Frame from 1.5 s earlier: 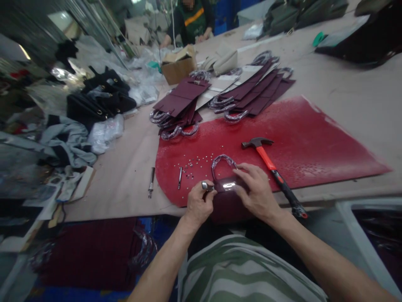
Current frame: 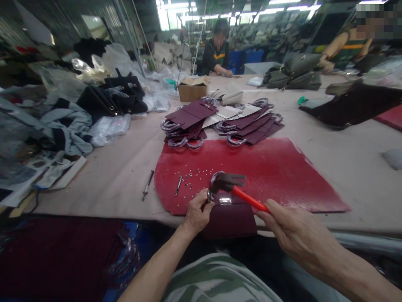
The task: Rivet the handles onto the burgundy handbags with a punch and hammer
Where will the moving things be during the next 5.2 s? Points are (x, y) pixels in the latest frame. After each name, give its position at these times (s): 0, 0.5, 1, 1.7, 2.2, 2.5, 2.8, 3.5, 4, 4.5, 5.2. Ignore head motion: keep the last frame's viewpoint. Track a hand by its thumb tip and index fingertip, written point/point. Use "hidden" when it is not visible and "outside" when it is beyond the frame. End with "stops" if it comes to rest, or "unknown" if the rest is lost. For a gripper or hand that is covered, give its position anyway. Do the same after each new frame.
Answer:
claw hammer with orange and black handle: (269, 211) (272, 188) (278, 195) (278, 195) (278, 195) (278, 195) (278, 195) (278, 195) (296, 208) (363, 234) (278, 194)
burgundy handbag with wrapped handles and silver clasp: (230, 215) (230, 215) (233, 212) (235, 207) (236, 209) (235, 208) (235, 210) (231, 214) stops
wide two-pronged metal punch: (209, 197) (207, 196) (202, 201) (223, 193) (227, 203) (228, 202) (228, 204) (236, 196) (244, 194) stops
left hand: (211, 200)/(214, 199) (211, 201)/(213, 198) (211, 201)/(212, 199) (239, 195)/(238, 191) (241, 203)/(243, 200) (241, 202)/(243, 200) (241, 203)/(243, 200) (246, 200)/(248, 197) stops
right hand: (259, 209)/(268, 219) (256, 196)/(256, 181) (239, 212)/(241, 192) (239, 212)/(242, 192) (240, 212)/(243, 193) (241, 211)/(243, 193) (241, 210)/(243, 192) (260, 199)/(261, 187) (286, 192)/(288, 202) (340, 226)/(338, 235) (252, 206)/(247, 188)

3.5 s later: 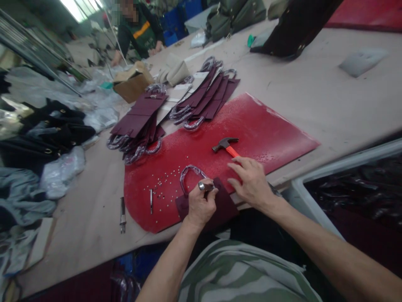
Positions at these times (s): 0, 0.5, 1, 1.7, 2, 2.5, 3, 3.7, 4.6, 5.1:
claw hammer with orange and black handle: (243, 165) (258, 178) (305, 199) (249, 163) stops
wide two-pronged metal punch: (206, 187) (213, 180) (214, 179) (211, 182) (175, 179) (164, 181) stops
narrow flat metal punch with taped band: (123, 215) (123, 215) (123, 215) (123, 215) (123, 215) (123, 215) (123, 215) (123, 215) (123, 215) (122, 204)
left hand: (214, 188)/(215, 185) (215, 188)/(216, 189) (215, 188)/(216, 189) (214, 189)/(217, 187) (183, 178)/(186, 177) (165, 190)/(164, 191) (185, 200)/(181, 206) (191, 206)/(186, 194) (198, 213)/(189, 193) (127, 205)/(129, 205)
right hand: (230, 179)/(227, 166) (243, 166)/(248, 176) (273, 207)/(280, 213) (222, 192)/(211, 176) (215, 192)/(206, 179) (213, 190)/(209, 189) (212, 186)/(212, 188) (204, 203)/(199, 182) (204, 202)/(199, 188) (200, 199)/(199, 186)

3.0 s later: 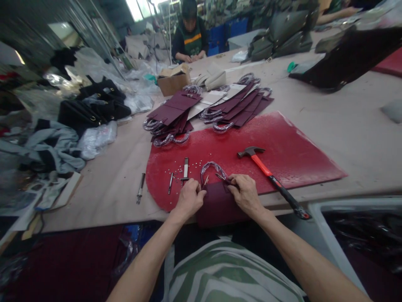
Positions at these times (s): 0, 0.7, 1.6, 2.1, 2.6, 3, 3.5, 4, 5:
narrow flat metal punch with taped band: (141, 188) (141, 188) (141, 188) (143, 179) (137, 182) (135, 190) (148, 191) (181, 194) (197, 197)
left hand: (203, 191)/(199, 194) (207, 197)/(205, 185) (212, 206)/(208, 186) (151, 181)/(151, 181) (142, 186)/(141, 186) (148, 186)/(139, 184) (156, 189)/(156, 186) (191, 191)/(191, 187) (208, 193)/(210, 190)
right hand: (231, 186)/(232, 187) (220, 198)/(219, 178) (219, 198)/(217, 185) (218, 194)/(218, 183) (218, 201)/(217, 185) stops

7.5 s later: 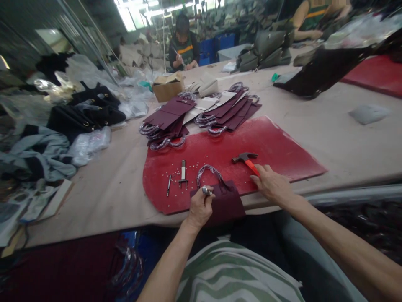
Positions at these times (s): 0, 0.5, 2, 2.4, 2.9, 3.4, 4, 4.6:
claw hammer with orange and black handle: (261, 177) (260, 178) (260, 178) (260, 178) (260, 178) (260, 178) (262, 182) (261, 196)
narrow flat metal punch with taped band: (206, 191) (206, 191) (190, 196) (202, 190) (206, 189) (212, 187) (214, 186) (216, 188)
left hand: (210, 194)/(213, 190) (210, 194)/(211, 190) (198, 198)/(197, 193) (211, 193)/(211, 188) (212, 193)/(213, 188) (215, 192)/(217, 188) (216, 192)/(219, 191) (216, 192)/(219, 192)
right hand: (252, 175)/(252, 171) (217, 201)/(215, 184) (216, 199)/(214, 184) (217, 200)/(214, 184) (217, 200)/(214, 184) (224, 192)/(219, 179) (253, 174)/(254, 178) (262, 193)/(267, 202)

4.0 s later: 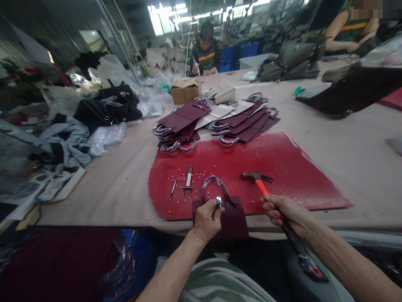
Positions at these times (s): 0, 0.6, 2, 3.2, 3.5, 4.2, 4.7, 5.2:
claw hammer with orange and black handle: (272, 206) (271, 226) (263, 197) (263, 197) (263, 197) (263, 197) (266, 205) (269, 215)
narrow flat metal punch with taped band: (219, 202) (221, 203) (139, 185) (138, 194) stops
thin round metal punch: (173, 190) (173, 190) (173, 190) (206, 196) (208, 197) (214, 200) (216, 200) (216, 204)
left hand: (219, 207)/(223, 206) (220, 207)/(223, 208) (143, 190)/(139, 196) (211, 196)/(209, 197) (209, 196)/(208, 198) (214, 203)/(217, 203) stops
right hand: (262, 195)/(264, 199) (273, 226)/(277, 237) (223, 213)/(218, 197) (223, 213)/(218, 197) unknown

